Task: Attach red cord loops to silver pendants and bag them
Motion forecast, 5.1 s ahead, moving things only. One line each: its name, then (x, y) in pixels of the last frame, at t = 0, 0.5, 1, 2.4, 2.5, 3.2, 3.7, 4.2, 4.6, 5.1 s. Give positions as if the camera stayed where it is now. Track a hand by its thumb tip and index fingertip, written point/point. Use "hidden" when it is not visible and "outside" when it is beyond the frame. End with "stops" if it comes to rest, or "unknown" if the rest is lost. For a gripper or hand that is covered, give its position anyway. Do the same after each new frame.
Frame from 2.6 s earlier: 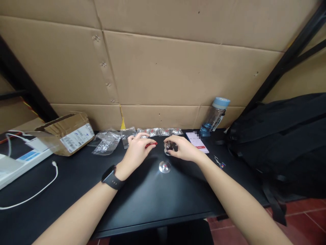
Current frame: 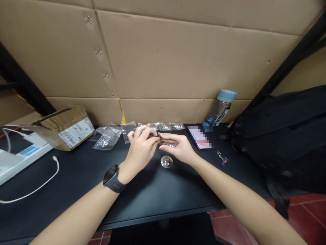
round silver pendant: (167, 162) (167, 162) (167, 162) (166, 162) (166, 163) (172, 156) (165, 143) (164, 138) (163, 140) (162, 143)
round silver pendant: (160, 140) (161, 140) (163, 142) (160, 156) (159, 156) (156, 156) (158, 137) (162, 138) (161, 140) (161, 143)
red cord loop: hidden hidden hidden (159, 151) hidden hidden hidden (154, 138) (155, 140) (156, 142)
left hand: (157, 140)/(158, 142) (158, 140)/(158, 142) (160, 142)/(160, 145) (158, 152)/(156, 154) (157, 153)/(156, 154) (154, 150)/(152, 157) (153, 136)/(154, 139) (158, 138)/(159, 139) (158, 139)/(158, 140) (136, 126)/(136, 127)
right hand: (160, 150)/(159, 136) (163, 142)/(163, 145) (164, 144)/(165, 148) (169, 163)/(166, 158) (169, 166)/(165, 162) (175, 153)/(175, 156) (170, 142)/(170, 145) (165, 139)/(166, 141) (164, 140)/(164, 131) (164, 140)/(161, 136)

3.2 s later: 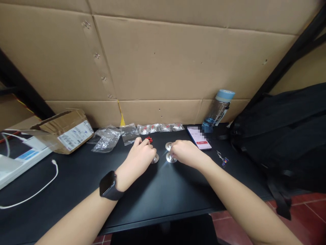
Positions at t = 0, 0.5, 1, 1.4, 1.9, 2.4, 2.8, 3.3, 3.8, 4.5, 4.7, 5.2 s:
round silver pendant: (171, 157) (163, 144) (162, 139) (161, 141) (160, 145) (161, 146) (164, 144) (165, 142) (166, 140) (170, 136) (191, 122) (182, 135)
round silver pendant: (155, 158) (157, 139) (160, 139) (160, 141) (160, 145) (160, 146) (163, 144) (164, 142) (165, 140) (169, 136) (190, 121) (181, 134)
red cord loop: hidden hidden (153, 140) (154, 141) (155, 144) (155, 146) (157, 144) (158, 142) (161, 141) (165, 138) (186, 124) (186, 132)
small clear plastic bag: (129, 133) (129, 133) (129, 133) (129, 133) (129, 133) (127, 131) (128, 132) (127, 131) (125, 132) (125, 132) (128, 127) (159, 153)
left hand: (153, 151)/(151, 158) (152, 138)/(153, 140) (157, 140)/(157, 140) (156, 141)/(157, 141) (134, 128)/(134, 129) (130, 140)/(130, 138) (126, 137)/(129, 137) (127, 138)/(129, 137) (125, 138)/(127, 139) (123, 133)/(124, 137) (130, 131)/(130, 135) (158, 162)/(159, 164)
right hand: (174, 154)/(175, 157) (169, 144)/(169, 147) (163, 140)/(164, 142) (163, 141)/(163, 132) (163, 141)/(159, 138) (163, 144)/(160, 138) (166, 143)/(162, 136) (166, 143)/(163, 136) (166, 145)/(164, 135) (171, 138)/(167, 129) (188, 124)/(187, 116) (183, 140)/(181, 133)

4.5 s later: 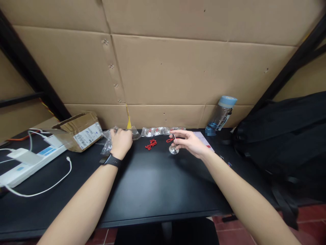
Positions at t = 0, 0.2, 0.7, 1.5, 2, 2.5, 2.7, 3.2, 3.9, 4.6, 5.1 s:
round silver pendant: (174, 138) (194, 126) (185, 138) (175, 164) (181, 167) (175, 167) (172, 166) (167, 163) (164, 155) stops
round silver pendant: (173, 138) (193, 126) (184, 138) (175, 164) (180, 167) (174, 166) (172, 166) (167, 163) (163, 155) stops
red cord loop: (170, 140) (189, 128) (189, 136) (174, 160) (175, 162) (175, 163) (174, 163) hidden hidden hidden hidden
small clear plastic bag: (132, 133) (137, 129) (164, 153) (165, 154) (166, 159) (164, 161) (163, 160) (165, 160) (164, 160) (166, 155) (164, 150)
left hand: (130, 135)/(130, 139) (136, 133)/(136, 136) (162, 164)/(163, 165) (157, 175)/(169, 172) (162, 183)/(175, 174) (159, 189)/(174, 176) (159, 190)/(174, 176) (158, 192)/(174, 178) (149, 172)/(163, 167) (155, 158)/(154, 160) (155, 155)/(153, 161)
right hand: (175, 140)/(171, 132) (192, 127)/(191, 121) (186, 143)/(185, 136) (176, 172)/(176, 164) (184, 175)/(182, 168) (177, 175)/(176, 166) (176, 175)/(175, 167) (170, 165)/(172, 159) (169, 163)/(166, 154) (172, 156)/(172, 157) (172, 152)/(173, 156)

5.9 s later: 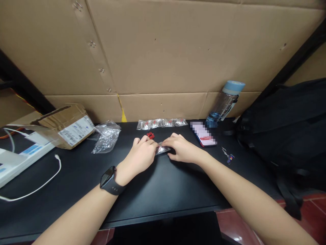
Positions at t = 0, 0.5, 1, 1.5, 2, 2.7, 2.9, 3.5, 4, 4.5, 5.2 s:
round silver pendant: (162, 149) (160, 142) (160, 144) (161, 138) (152, 129) (142, 127) (140, 126) (131, 124) stops
round silver pendant: (162, 148) (160, 142) (160, 143) (161, 138) (152, 129) (142, 127) (140, 126) (131, 124) stops
red cord loop: hidden (161, 144) (160, 146) (165, 137) (153, 130) hidden hidden hidden hidden hidden hidden
small clear plastic bag: (162, 150) (159, 141) (161, 143) (159, 137) (150, 128) (130, 125) stops
round silver pendant: (172, 142) (172, 142) (172, 142) (172, 142) (172, 142) (172, 142) (172, 142) (171, 141) (170, 138) (164, 139) (165, 138)
red cord loop: hidden hidden hidden hidden hidden hidden hidden (152, 138) (156, 136) (158, 138) (163, 139)
left hand: (157, 149)/(157, 151) (156, 142)/(156, 140) (159, 138)/(159, 138) (157, 138)/(156, 136) (148, 132)/(145, 130) (132, 128)/(130, 126) (142, 132)/(141, 131) (151, 139)/(150, 139) (156, 136)/(156, 134) (160, 138)/(161, 138) (161, 139)/(162, 141)
right hand: (169, 153)/(161, 149) (166, 145)/(161, 143) (165, 147)/(161, 145) (163, 144)/(161, 142) (168, 139)/(166, 136) (174, 138)/(173, 134) (175, 146)/(171, 138) (174, 147)/(168, 138) (170, 143)/(167, 131) (164, 147)/(162, 131) (166, 147)/(165, 131)

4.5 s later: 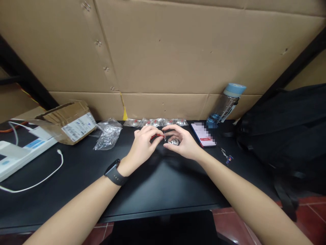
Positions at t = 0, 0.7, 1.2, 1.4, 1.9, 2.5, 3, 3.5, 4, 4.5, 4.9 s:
round silver pendant: (165, 137) (166, 137) (166, 137) (165, 135) (166, 136) (166, 138) (165, 136) (164, 138) (166, 140) (167, 146) (165, 150)
red cord loop: (159, 137) (164, 138) (164, 138) (161, 135) (156, 137) (159, 137) (158, 137) (159, 137) (164, 138) (166, 144) (168, 148)
left hand: (161, 137)/(162, 137) (162, 138)/(162, 140) (161, 137)/(162, 136) (158, 133)/(161, 133) (161, 137)/(162, 137) (163, 138)/(160, 131) (162, 138)/(158, 133) (163, 138)/(156, 133) (164, 139)/(161, 134) (165, 146)/(166, 144) (169, 155)/(170, 150)
right hand: (165, 146)/(164, 130) (167, 146)/(166, 130) (167, 146)/(166, 130) (167, 145)/(166, 129) (167, 146)/(166, 129) (166, 148)/(165, 130) (165, 144)/(168, 138) (165, 139)/(163, 141) (167, 142)/(167, 145) (170, 146)/(170, 148) (170, 149)/(171, 151)

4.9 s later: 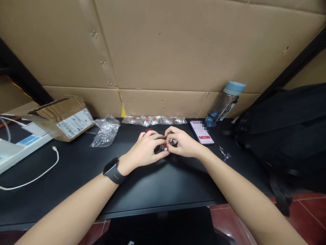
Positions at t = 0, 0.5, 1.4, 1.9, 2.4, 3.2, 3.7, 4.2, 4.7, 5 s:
round silver pendant: (164, 148) (166, 152) (169, 157) stops
red cord loop: (167, 145) (168, 149) (170, 156) stops
round silver pendant: (174, 142) (174, 142) (173, 139) (173, 139) (171, 136) (158, 134) (155, 133) (160, 137) (163, 144) (164, 147)
red cord loop: hidden hidden (154, 140) (155, 143) (155, 134) (161, 134) (160, 134) (163, 139) (168, 141) (168, 142)
left hand: (168, 153)/(169, 147) (160, 153)/(162, 140) (153, 143)/(153, 141) (154, 143)/(154, 144) (155, 135)/(156, 134) (160, 135)/(161, 136) (159, 134)/(160, 135) (161, 137)/(161, 137) (153, 138)/(161, 138) (155, 145)/(169, 149)
right hand: (169, 146)/(170, 148) (171, 149)/(172, 150) (174, 144)/(167, 137) (175, 144)/(169, 139) (173, 141)/(167, 132) (164, 145)/(164, 129) (164, 145)/(165, 136) (167, 138)/(165, 141) (170, 142)/(170, 145) (170, 141)/(169, 144)

